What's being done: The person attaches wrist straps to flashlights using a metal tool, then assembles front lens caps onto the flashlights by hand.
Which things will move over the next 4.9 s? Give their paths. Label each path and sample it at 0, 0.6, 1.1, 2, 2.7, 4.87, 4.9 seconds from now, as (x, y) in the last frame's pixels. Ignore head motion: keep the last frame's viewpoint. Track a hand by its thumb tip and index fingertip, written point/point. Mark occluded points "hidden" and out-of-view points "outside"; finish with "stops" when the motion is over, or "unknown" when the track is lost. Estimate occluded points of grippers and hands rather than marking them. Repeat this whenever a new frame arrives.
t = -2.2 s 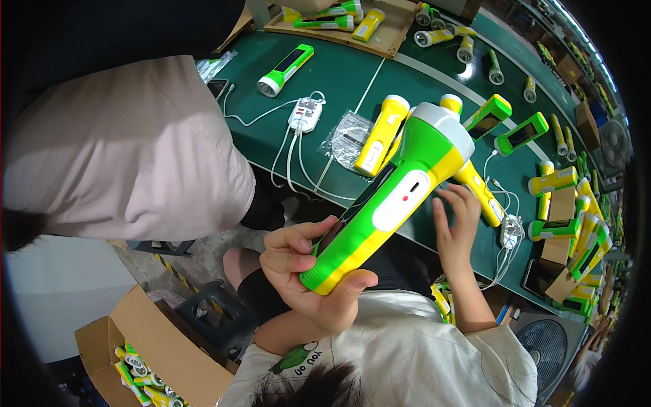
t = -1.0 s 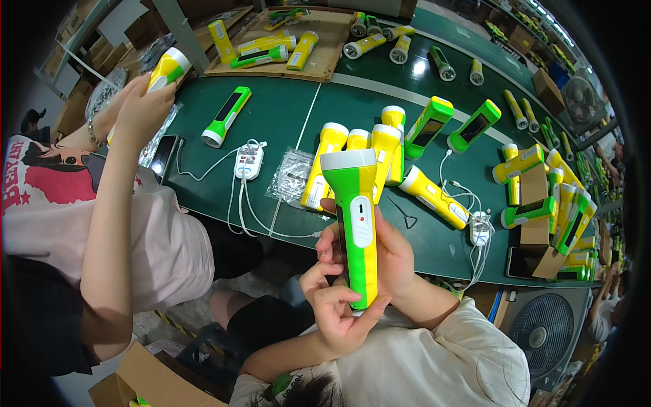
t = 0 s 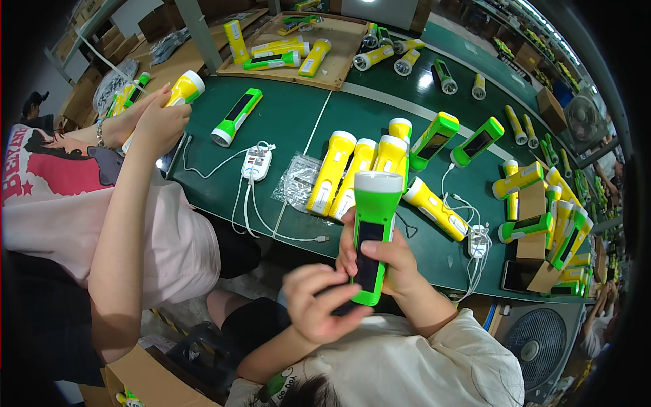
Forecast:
green and yellow solar flashlight: (372, 236) (325, 271) (313, 280) (368, 240) (358, 233) (388, 240) (387, 239)
white lens cap ring: (378, 182) (306, 219) (302, 218) (368, 240) (357, 231) (388, 240) (387, 239)
left hand: (366, 299)/(351, 283) (314, 227)/(309, 216) (266, 219)/(307, 216) (384, 252)/(394, 225) (364, 254)/(376, 234) (398, 253)/(410, 234) (396, 250)/(408, 231)
right hand: (370, 247)/(340, 220) (327, 276)/(303, 270) (339, 249)/(283, 276) (344, 259)/(341, 222) (332, 244)/(354, 211) (359, 257)/(362, 224) (357, 260)/(360, 227)

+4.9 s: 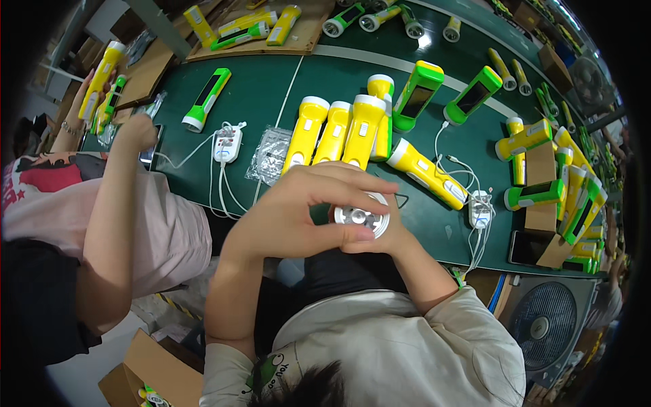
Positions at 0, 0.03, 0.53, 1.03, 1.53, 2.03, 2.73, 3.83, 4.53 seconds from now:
green and yellow solar flashlight: (361, 217) (360, 216) (360, 230) (356, 224) (356, 223) (342, 219) (304, 275) (321, 275) (385, 159)
white lens cap ring: (361, 217) (360, 216) (360, 230) (356, 224) (355, 222) (341, 219) (289, 234) (300, 223) (384, 73)
left hand: (369, 233)/(382, 210) (366, 230)/(379, 207) (358, 242)/(367, 222) (361, 231)/(365, 209) (365, 253)/(368, 220) (355, 248)/(351, 219) (309, 241)/(300, 201) (207, 202)/(271, 177) (290, 245)/(310, 241)
right hand: (333, 236)/(335, 198) (332, 240)/(332, 203) (330, 257)/(328, 214) (322, 248)/(329, 198) (325, 236)/(337, 207) (314, 231)/(330, 202) (280, 278)/(279, 267) (337, 218)/(291, 275) (420, 109)/(358, 133)

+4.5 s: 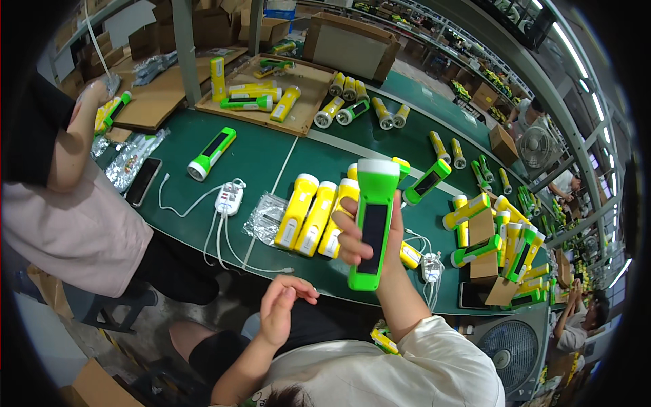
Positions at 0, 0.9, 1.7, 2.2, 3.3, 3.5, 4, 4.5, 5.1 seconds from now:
green and yellow solar flashlight: (372, 224) (367, 182) (348, 238) (366, 280) (376, 274) (371, 274) (362, 274) (371, 275) (373, 266)
white lens cap ring: (378, 167) (366, 135) (348, 231) (371, 267) (376, 264) (363, 267) (325, 272) (309, 275) (309, 270)
left hand: (289, 288)/(303, 287) (317, 294)/(326, 298) (360, 261)/(343, 191) (382, 272)/(391, 241) (391, 277)/(397, 234) (384, 275)/(398, 234) (356, 283)/(329, 252) (321, 286)/(308, 264) (375, 290)/(395, 264)
right hand: (397, 192)/(358, 205) (377, 153)/(357, 159) (336, 266)/(335, 227) (321, 275)/(328, 259) (314, 271)/(324, 265) (317, 271)/(326, 266) (331, 265)/(340, 263) (339, 265)/(350, 261) (333, 270)/(343, 264)

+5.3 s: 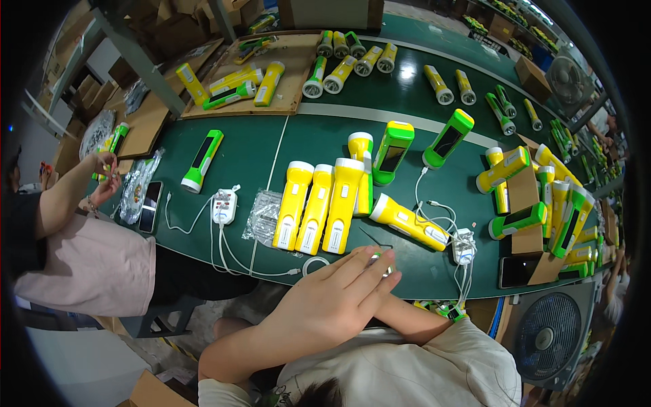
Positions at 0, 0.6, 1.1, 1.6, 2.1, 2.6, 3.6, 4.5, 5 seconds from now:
green and yellow solar flashlight: (380, 265) (341, 256) (339, 220) (316, 245) (347, 235) (328, 260) (332, 250) (367, 254) (365, 257)
left hand: (368, 302)/(394, 274) (325, 269)/(332, 242) (282, 237)/(295, 223) (279, 245)/(296, 236) (285, 259)/(313, 235) (332, 307)/(296, 287) (329, 280)/(318, 259) (308, 257)/(319, 248) (366, 279)/(369, 238)
right hand: (337, 270)/(350, 258) (342, 270)/(341, 242) (315, 238)/(305, 233) (274, 284)/(274, 230) (324, 231)/(344, 194) (351, 208)/(334, 226) (360, 211)/(329, 213) (363, 240)/(343, 247) (381, 255)/(366, 287)

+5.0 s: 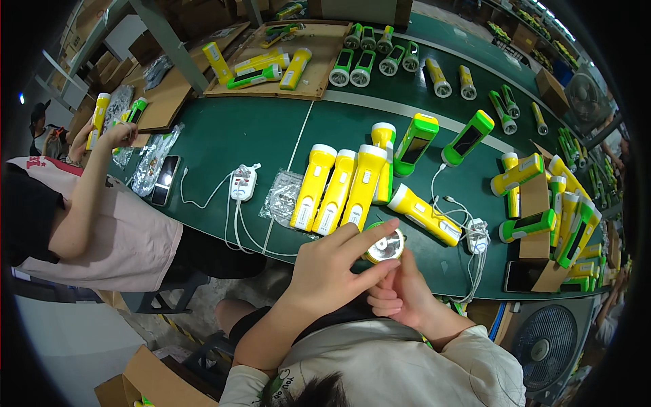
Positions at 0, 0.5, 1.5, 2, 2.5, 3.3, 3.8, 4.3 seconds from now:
green and yellow solar flashlight: (384, 244) (382, 243) (380, 245) (398, 225) (399, 241) (380, 251) stops
left hand: (383, 266)/(391, 224) (387, 264)/(383, 214) (384, 254)/(385, 225) (382, 223)/(363, 195) (406, 256)/(386, 220) (385, 274)/(370, 225) (381, 280)/(374, 243) (390, 275)/(373, 239)
right hand: (397, 244)/(381, 274) (392, 261)/(403, 233) (386, 269)/(405, 248) (389, 233)/(423, 219) (398, 249)/(427, 237) (357, 275)/(400, 250) (358, 281)/(401, 257) (364, 271)/(404, 256)

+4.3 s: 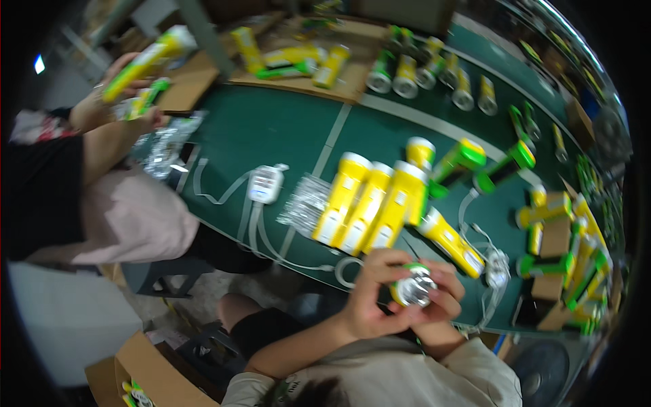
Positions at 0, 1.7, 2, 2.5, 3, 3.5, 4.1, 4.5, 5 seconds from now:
green and yellow solar flashlight: (411, 286) (417, 284) (415, 290) (419, 303) (413, 292) (414, 290) (413, 289) (408, 284) (412, 269)
left hand: (415, 306)/(407, 270) (420, 303)/(418, 262) (410, 314)/(406, 271) (418, 322)/(421, 289) (368, 281)/(367, 256) (299, 222)/(285, 198) (301, 223)/(296, 210) (301, 211)/(297, 208) (289, 201)/(281, 195)
right hand: (389, 299)/(433, 290) (421, 297)/(423, 258) (418, 312)/(429, 263) (422, 319)/(427, 274) (429, 310)/(433, 266) (427, 309)/(430, 266) (426, 306)/(428, 266) (413, 297)/(419, 261) (441, 254)/(419, 224)

